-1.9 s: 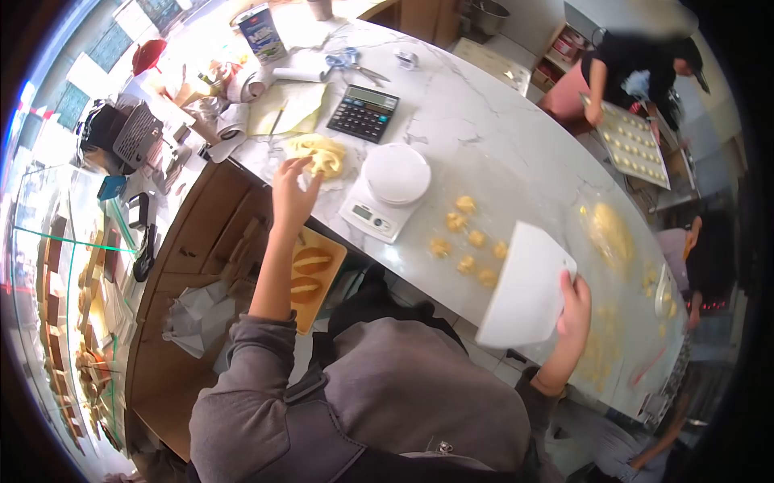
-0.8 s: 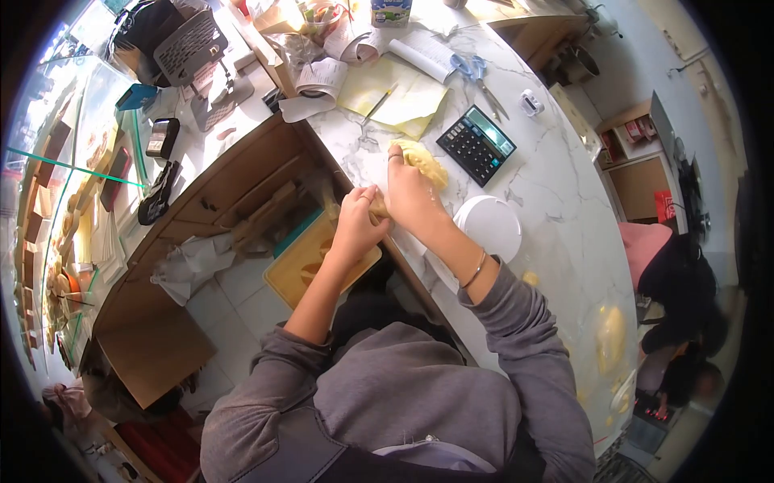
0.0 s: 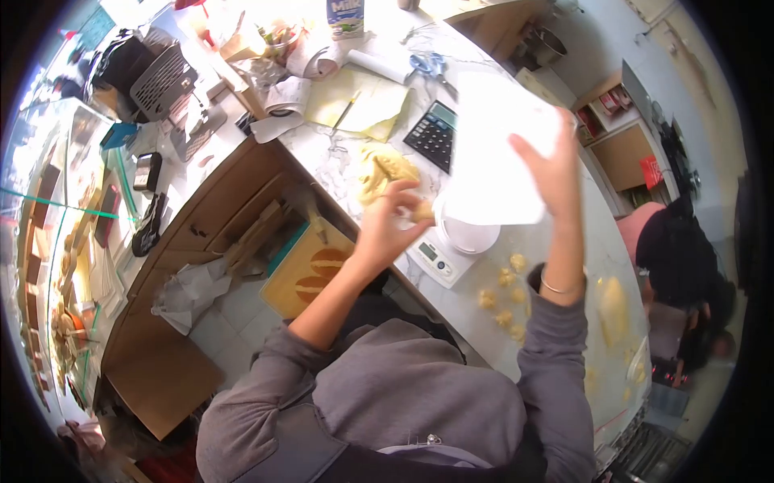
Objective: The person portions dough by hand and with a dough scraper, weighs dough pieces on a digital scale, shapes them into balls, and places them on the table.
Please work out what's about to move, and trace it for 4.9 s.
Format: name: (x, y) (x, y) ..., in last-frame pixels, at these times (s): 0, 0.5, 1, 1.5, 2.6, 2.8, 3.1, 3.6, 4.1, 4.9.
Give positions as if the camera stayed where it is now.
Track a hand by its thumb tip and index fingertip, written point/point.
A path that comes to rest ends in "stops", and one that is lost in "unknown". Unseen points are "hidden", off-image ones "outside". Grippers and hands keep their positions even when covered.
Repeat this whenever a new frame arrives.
white plastic dough scraper: (498, 151) (578, 256) (541, 229) (378, 210) hidden hidden (401, 193) (591, 231) (592, 269) (575, 294)
large lump of yellow dough: (385, 171) (385, 171) (385, 171) (383, 152) (393, 168) (392, 169) (388, 170) (382, 173) stops
small dough piece: (422, 213) (478, 215) stops
left hand: (429, 221)/(418, 201) (450, 208)/(456, 181) (360, 187)/(359, 181) (355, 205)/(353, 191) (358, 202)/(353, 193) (355, 198)/(350, 189) (352, 206)/(348, 200) (478, 217)/(484, 209) (461, 215)/(468, 189) (369, 199)/(359, 192)
right hand: (511, 140)/(540, 108) (599, 255)/(619, 238) (563, 227)/(583, 209) (385, 193)/(401, 158) (348, 178)/(354, 149) (343, 177)/(348, 150) (401, 167)/(419, 130) (614, 230)/(635, 212) (616, 275)/(635, 262) (604, 303)/(623, 291)

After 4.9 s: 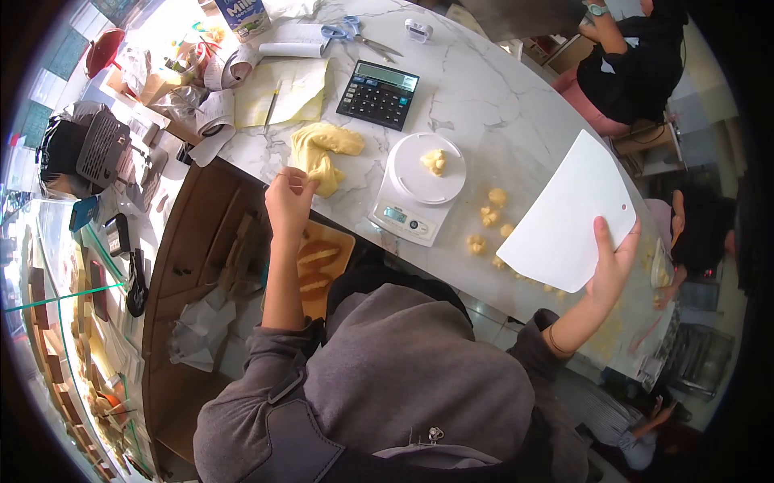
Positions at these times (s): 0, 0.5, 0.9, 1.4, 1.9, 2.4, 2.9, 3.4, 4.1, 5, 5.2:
white plastic dough scraper: (566, 215) (575, 219) (599, 318) (509, 341) (554, 327) (565, 318) (595, 318) (592, 329) (545, 307) (314, 177) (307, 185)
large lump of yellow dough: (322, 152) (322, 152) (322, 152) (322, 152) (322, 152) (322, 152) (322, 152) (322, 152) (322, 152) (309, 182) (319, 138)
small dough piece: (434, 162) (434, 162) (434, 162) (437, 157) (432, 262) (486, 250) hidden hidden hidden hidden hidden
clear plastic sheet: (496, 205) (496, 205) (496, 205) (496, 205) (496, 205) (554, 224) (567, 213) (558, 212) (531, 226) stops
left hand: (315, 182)/(303, 179) (308, 166)/(302, 154) (424, 172)/(438, 152) (433, 165)/(442, 148) (436, 248)/(446, 247) (487, 249)/(490, 242) (532, 219)/(538, 213) (517, 207)/(524, 199) (520, 214)/(530, 195) (301, 193)/(289, 173) (309, 197)/(288, 177)
right hand: (602, 218)/(620, 199) (613, 227)/(628, 210) (638, 303)/(632, 283) (519, 311)/(498, 287) (554, 285)/(527, 258) (562, 282)/(533, 252) (601, 276)/(576, 238) (601, 286)/(580, 247) (546, 268)/(522, 260) (310, 161)/(310, 132) (302, 168)/(302, 142)

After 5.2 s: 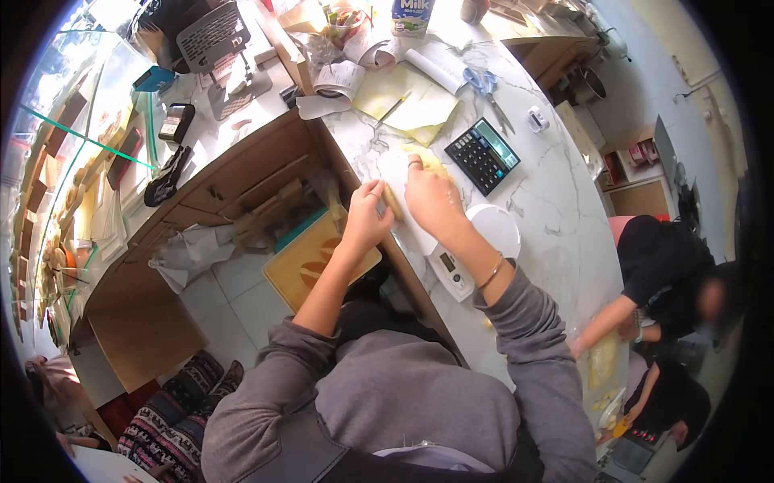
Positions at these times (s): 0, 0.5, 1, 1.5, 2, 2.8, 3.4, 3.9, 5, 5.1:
white plastic dough scraper: (403, 199) (407, 228) (404, 183) (417, 182) (429, 181) (584, 283) (583, 301) (583, 300) (531, 227) (480, 210)
large lump of yellow dough: (423, 163) (432, 167) (392, 193) (430, 165) (427, 169) (421, 175) stops
small dough piece: hidden hidden hidden hidden (384, 188) (497, 236) stops
left hand: (389, 207)/(383, 180) (393, 207)/(385, 179) (393, 209)/(382, 178) (395, 203)/(387, 173) (396, 195)/(389, 185) (501, 245)/(521, 215) (452, 223)/(462, 217) unknown
right hand: (409, 184)/(419, 162) (397, 165)/(407, 144) (410, 173)/(419, 148) (393, 167)/(403, 148) (442, 165)/(459, 148) (610, 298)/(616, 287) (610, 315)/(616, 303) (608, 315)/(615, 304) (544, 239)/(565, 218) (493, 217)/(517, 188)

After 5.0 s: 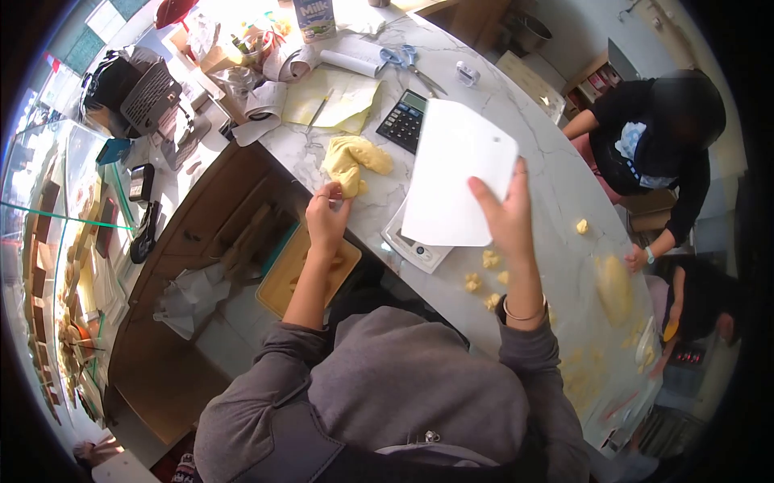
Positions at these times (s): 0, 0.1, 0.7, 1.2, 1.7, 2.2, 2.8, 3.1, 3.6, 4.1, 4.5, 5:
white plastic dough scraper: (457, 173) (397, 173) (343, 227) (419, 145) (566, 237) (573, 250) (572, 247) (572, 248) (567, 249) (540, 247) (468, 200) (466, 195)
left hand: (348, 199)/(338, 186) (341, 201)/(334, 192) (325, 208)/(324, 203) (341, 196)/(334, 190) (450, 205)/(448, 200) (400, 198)/(412, 181) (386, 190)/(397, 177) (386, 189)/(396, 177) (451, 180)/(460, 171) (433, 196)/(434, 190) (429, 193)/(431, 184) (425, 191)/(430, 187)
right hand: (474, 181)/(495, 152) (411, 175)/(430, 140) (336, 200)/(339, 168) (434, 137)/(455, 112) (595, 242)/(609, 225) (600, 259)/(612, 244) (597, 256)/(609, 241) (597, 257)/(610, 242) (594, 257)/(606, 243) (561, 251)/(575, 237) (485, 205)/(506, 197) (485, 200)/(505, 202)

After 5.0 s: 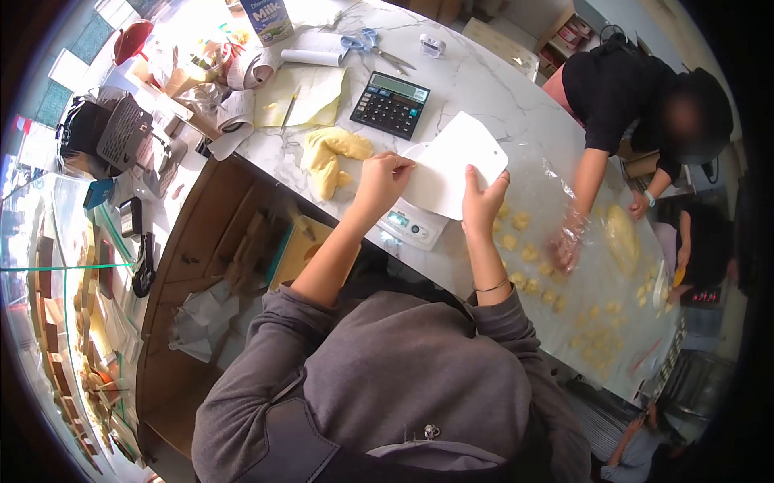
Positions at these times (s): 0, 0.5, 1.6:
white plastic dough scraper: (451, 165) (468, 165) (536, 186)
left hand: (407, 168)/(412, 163) (402, 171)/(405, 164) (358, 164)/(354, 146)
right hand: (470, 166)/(493, 166) (489, 165)/(505, 169) (559, 193)/(571, 193)

